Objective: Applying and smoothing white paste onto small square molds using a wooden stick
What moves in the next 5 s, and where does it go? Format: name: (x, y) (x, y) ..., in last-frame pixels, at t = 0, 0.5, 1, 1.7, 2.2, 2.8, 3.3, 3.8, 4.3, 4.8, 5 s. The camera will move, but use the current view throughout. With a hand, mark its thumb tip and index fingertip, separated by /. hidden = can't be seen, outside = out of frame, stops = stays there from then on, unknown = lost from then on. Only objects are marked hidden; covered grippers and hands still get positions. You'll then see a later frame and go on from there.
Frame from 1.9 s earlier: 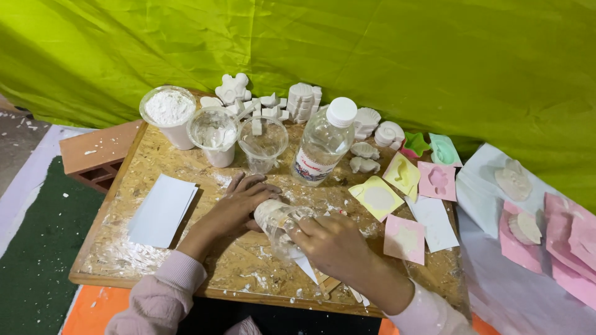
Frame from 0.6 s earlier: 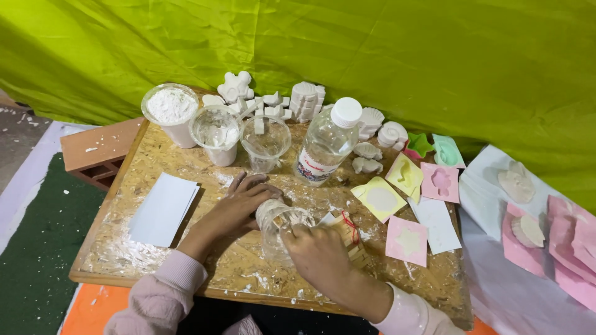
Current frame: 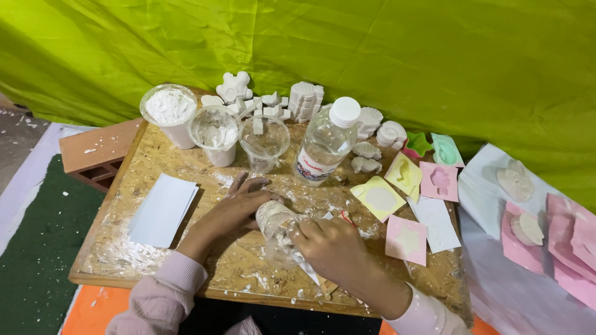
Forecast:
wooden stirring stick: (288, 226) (297, 229) (293, 232) (321, 232) (311, 165) (271, 139) stops
empty pink square mold: (439, 181) (439, 181) (439, 181) (439, 181) (439, 181) (439, 181) (439, 181) (443, 184) (455, 178) (449, 175) (446, 180)
left hand: (269, 231)/(283, 203) (272, 226)/(278, 199) (273, 229)/(279, 201) (271, 231)/(279, 200) (264, 231)/(276, 198) (262, 232)/(272, 201) (265, 232)/(277, 201) (268, 229)/(276, 195) (269, 236)/(277, 198) (264, 234)/(264, 206) (265, 234)/(267, 203)
right hand: (302, 235)/(301, 234) (315, 239)/(302, 239) (305, 241)/(301, 242) (342, 238)/(348, 244) (336, 179)/(339, 170) (411, 162)/(410, 163) (465, 191)/(465, 187) (463, 190)/(455, 190) (477, 192)/(472, 190) (474, 184)/(477, 185) (466, 185)/(467, 186)

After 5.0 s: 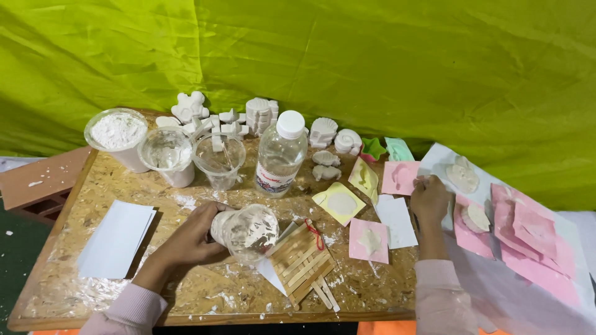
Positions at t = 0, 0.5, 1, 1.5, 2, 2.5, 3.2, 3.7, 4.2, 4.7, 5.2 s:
clear plastic mixing cup with white paste: (247, 233) (227, 216) (214, 212) (211, 205) (211, 220) (176, 231) (167, 204) (164, 200) (166, 199) (167, 198) (162, 199)
wooden stirring stick: (226, 155) (226, 155) (226, 155) (226, 155) (226, 155) (226, 155) (198, 145) (208, 124) (206, 129) (214, 129) (232, 111)
empty yellow square mold: (363, 179) (363, 179) (362, 166) (336, 191) (251, 236) (246, 238) stops
left hand: (228, 249)/(228, 217) (225, 242)/(225, 197) (220, 231)/(220, 191) (205, 239)/(208, 210) (188, 248)/(191, 220) (174, 255)/(181, 229) (131, 259)/(143, 235) (123, 253)/(139, 232) (126, 245)/(145, 228) (127, 233)/(151, 219) (142, 186)/(171, 175)
right hand: (418, 181)/(420, 182) (355, 187)/(362, 181) (365, 179)/(367, 180) (351, 216)/(345, 203) (259, 221)/(254, 220) (252, 211)/(258, 200) (197, 153)/(199, 148) (203, 135)/(205, 131) (208, 127)/(206, 123) (212, 125)/(210, 120) (224, 103)/(219, 98)

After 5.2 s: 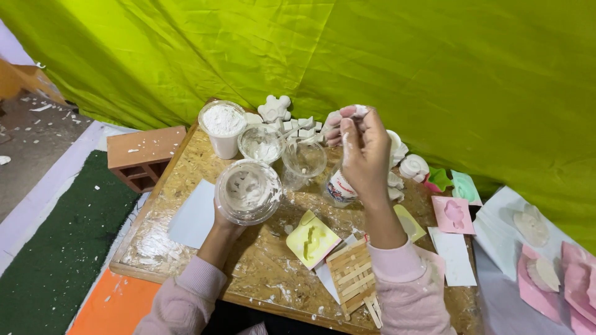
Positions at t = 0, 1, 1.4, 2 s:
clear plastic mixing cup with white paste: (248, 192) (306, 221) (314, 226) (314, 224)
wooden stirring stick: (341, 127) (333, 234) (339, 241) (341, 241)
left hand: (235, 177)/(257, 171) (277, 183)/(297, 191) (288, 188)/(307, 194) (284, 188)/(304, 192)
right hand: (346, 121)/(342, 115) (347, 247)/(343, 240) (350, 258)/(344, 255) (358, 250)/(350, 242)

